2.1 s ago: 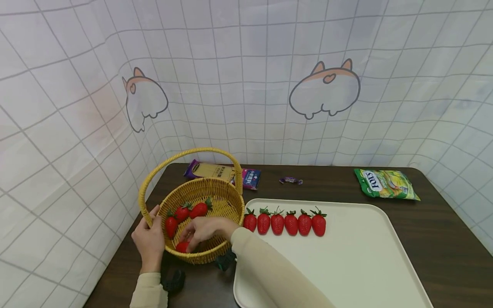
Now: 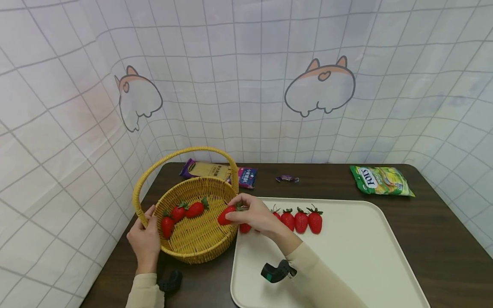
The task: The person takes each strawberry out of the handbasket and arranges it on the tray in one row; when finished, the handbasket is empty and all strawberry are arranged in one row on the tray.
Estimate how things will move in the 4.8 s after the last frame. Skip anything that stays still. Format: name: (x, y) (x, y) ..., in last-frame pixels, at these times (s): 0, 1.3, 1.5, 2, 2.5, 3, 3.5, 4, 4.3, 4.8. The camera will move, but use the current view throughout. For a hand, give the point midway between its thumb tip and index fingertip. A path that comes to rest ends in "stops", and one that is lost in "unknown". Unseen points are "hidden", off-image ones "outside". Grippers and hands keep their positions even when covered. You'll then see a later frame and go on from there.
red strawberry: (226, 216) (296, 202) (308, 199) (327, 203) (334, 211) (336, 221) (331, 222) stops
right hand: (228, 208) (295, 194) (307, 192) (324, 193) (330, 201) (330, 210) (327, 212) (325, 213) (325, 212) (330, 203)

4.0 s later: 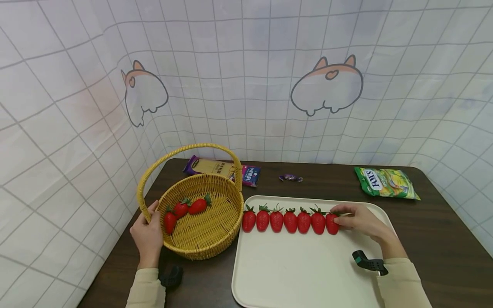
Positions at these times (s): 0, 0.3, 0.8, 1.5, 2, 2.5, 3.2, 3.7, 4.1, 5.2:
red strawberry: (170, 222) (170, 222) (170, 222) (170, 222) (170, 222) (170, 222) (170, 222) (170, 222) (170, 222) (175, 240)
right hand: (328, 214) (328, 213) (333, 204) (306, 197) (243, 206) (204, 207) (181, 212) (179, 211) (176, 215) (173, 233)

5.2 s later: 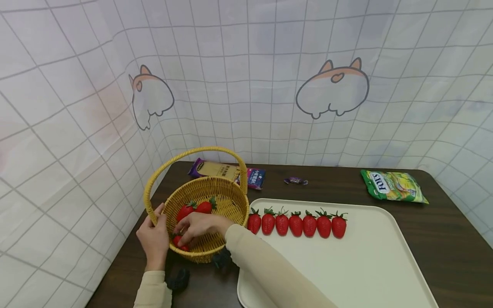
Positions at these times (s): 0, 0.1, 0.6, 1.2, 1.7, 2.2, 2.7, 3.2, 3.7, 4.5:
red strawberry: (181, 242) (181, 242) (185, 240) (195, 226) (205, 217) (228, 217) (260, 216) (291, 214) (314, 206) (349, 205)
right hand: (179, 236) (179, 237) (182, 233) (193, 219) (203, 209) (224, 208) (257, 206) (286, 204) (309, 196) (345, 196)

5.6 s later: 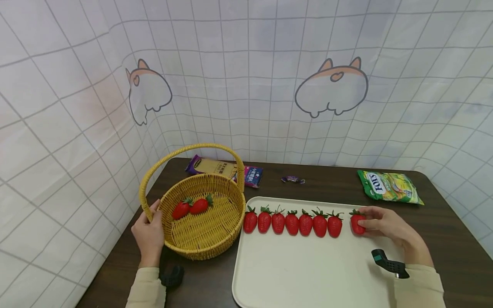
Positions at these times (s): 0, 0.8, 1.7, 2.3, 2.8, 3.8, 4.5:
right hand: (352, 215) (346, 216) (346, 213) (351, 199) (338, 190) (235, 204) (208, 201)

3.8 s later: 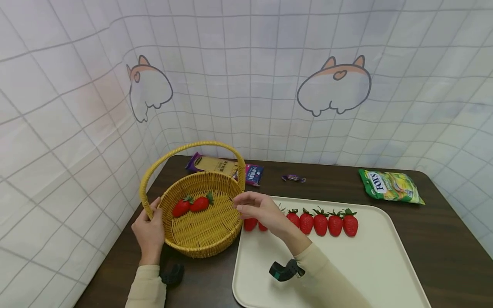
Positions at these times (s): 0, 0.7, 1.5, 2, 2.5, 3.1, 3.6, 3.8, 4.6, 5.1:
red strawberry: (200, 204) (200, 204) (200, 204) (200, 205) (201, 216) (200, 219) (197, 224) (197, 226) (205, 220) (233, 208)
right hand: (236, 202) (209, 199) (204, 194) (201, 196) (197, 207) (198, 211) (194, 217) (193, 219) (202, 213) (230, 202)

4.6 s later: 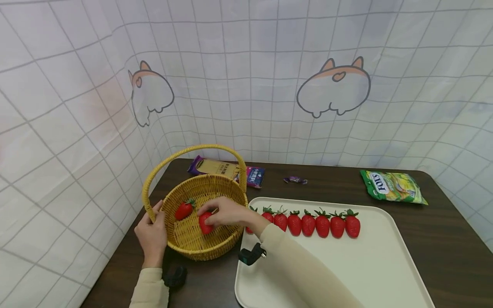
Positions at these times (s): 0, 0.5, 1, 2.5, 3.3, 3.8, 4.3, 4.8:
red strawberry: (206, 222) (235, 210) (265, 219) (365, 219) (371, 225) (369, 229) stops
right hand: (204, 215) (232, 204) (261, 211) (360, 211) (366, 215) (365, 220) stops

